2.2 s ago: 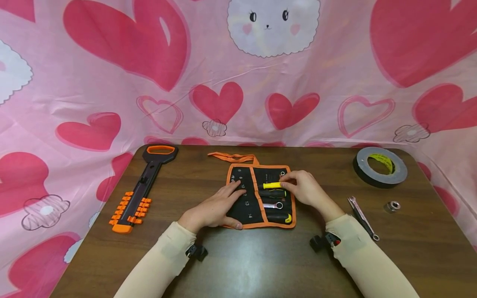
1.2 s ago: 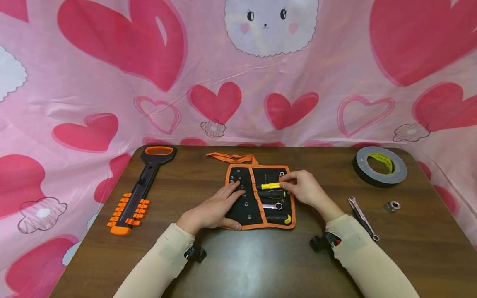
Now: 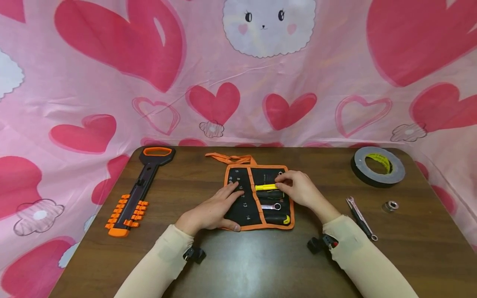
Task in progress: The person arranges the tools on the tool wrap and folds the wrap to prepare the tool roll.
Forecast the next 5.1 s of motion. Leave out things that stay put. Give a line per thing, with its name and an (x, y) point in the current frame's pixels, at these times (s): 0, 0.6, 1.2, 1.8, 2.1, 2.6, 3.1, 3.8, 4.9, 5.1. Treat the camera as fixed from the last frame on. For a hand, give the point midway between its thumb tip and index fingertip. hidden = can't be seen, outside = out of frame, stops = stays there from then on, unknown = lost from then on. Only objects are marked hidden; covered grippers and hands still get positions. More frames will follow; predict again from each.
right hand: (276, 185) (293, 192) (307, 197) (322, 200) (330, 202) (340, 206) (351, 208) (360, 218) (366, 229) (366, 228)

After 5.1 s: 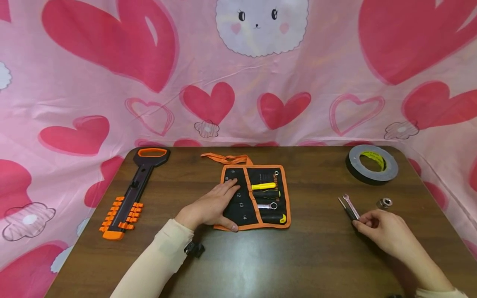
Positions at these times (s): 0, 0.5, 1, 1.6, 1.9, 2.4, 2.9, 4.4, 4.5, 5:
small black screwdriver: (352, 216) (352, 210) (346, 203) (337, 196) (331, 192) (322, 188) (311, 184) (287, 178) (286, 178) (282, 177)
right hand: (362, 226) (362, 220) (356, 212) (347, 202) (342, 199) (331, 194) (321, 188) (294, 180) (293, 179) (289, 178)

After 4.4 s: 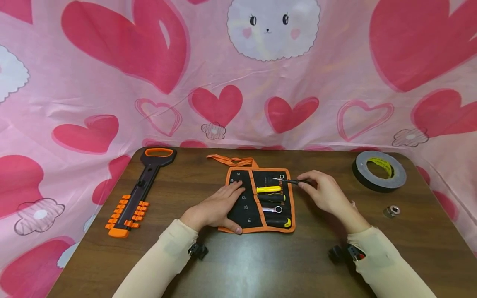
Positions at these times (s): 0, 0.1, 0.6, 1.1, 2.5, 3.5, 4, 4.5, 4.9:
small black screwdriver: (293, 181) (292, 181) (287, 181) (283, 180) (272, 181) (263, 183) stops
right hand: (300, 183) (299, 183) (294, 182) (290, 181) (273, 180) (265, 180) stops

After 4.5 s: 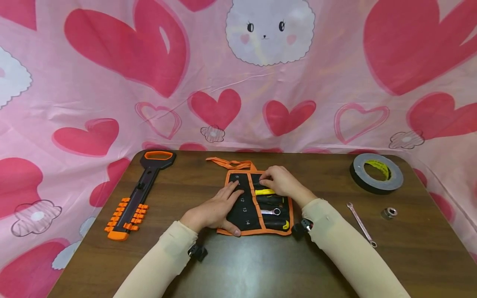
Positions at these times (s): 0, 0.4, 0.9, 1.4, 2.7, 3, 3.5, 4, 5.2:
silver combination wrench: (361, 224) (361, 224) (361, 224) (361, 224) (361, 224) (361, 224) (361, 224) (363, 222) (351, 214)
right hand: (260, 183) (263, 183) (263, 183) (281, 184) (337, 211) (346, 215) (362, 225) (367, 231) (362, 224)

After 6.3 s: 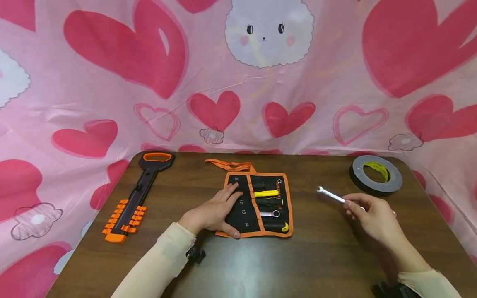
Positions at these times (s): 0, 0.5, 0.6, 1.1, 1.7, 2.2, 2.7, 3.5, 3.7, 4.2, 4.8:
silver combination wrench: (340, 199) (333, 196) (332, 196) (329, 193) (320, 190) (308, 187) (297, 183) (283, 178) (281, 177) (276, 177) (270, 177)
right hand: (347, 203) (341, 198) (340, 197) (332, 195) (322, 192) (309, 190) (299, 185) (287, 181) (285, 180) (279, 179) (273, 178)

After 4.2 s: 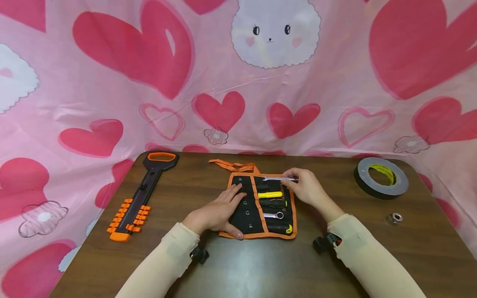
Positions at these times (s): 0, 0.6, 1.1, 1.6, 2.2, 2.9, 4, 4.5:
silver combination wrench: (280, 179) (274, 179) (270, 178) (270, 179) (268, 179) (264, 180) stops
right hand: (283, 180) (276, 179) (270, 179) (279, 180) (279, 181) (275, 182) (270, 179) (281, 184)

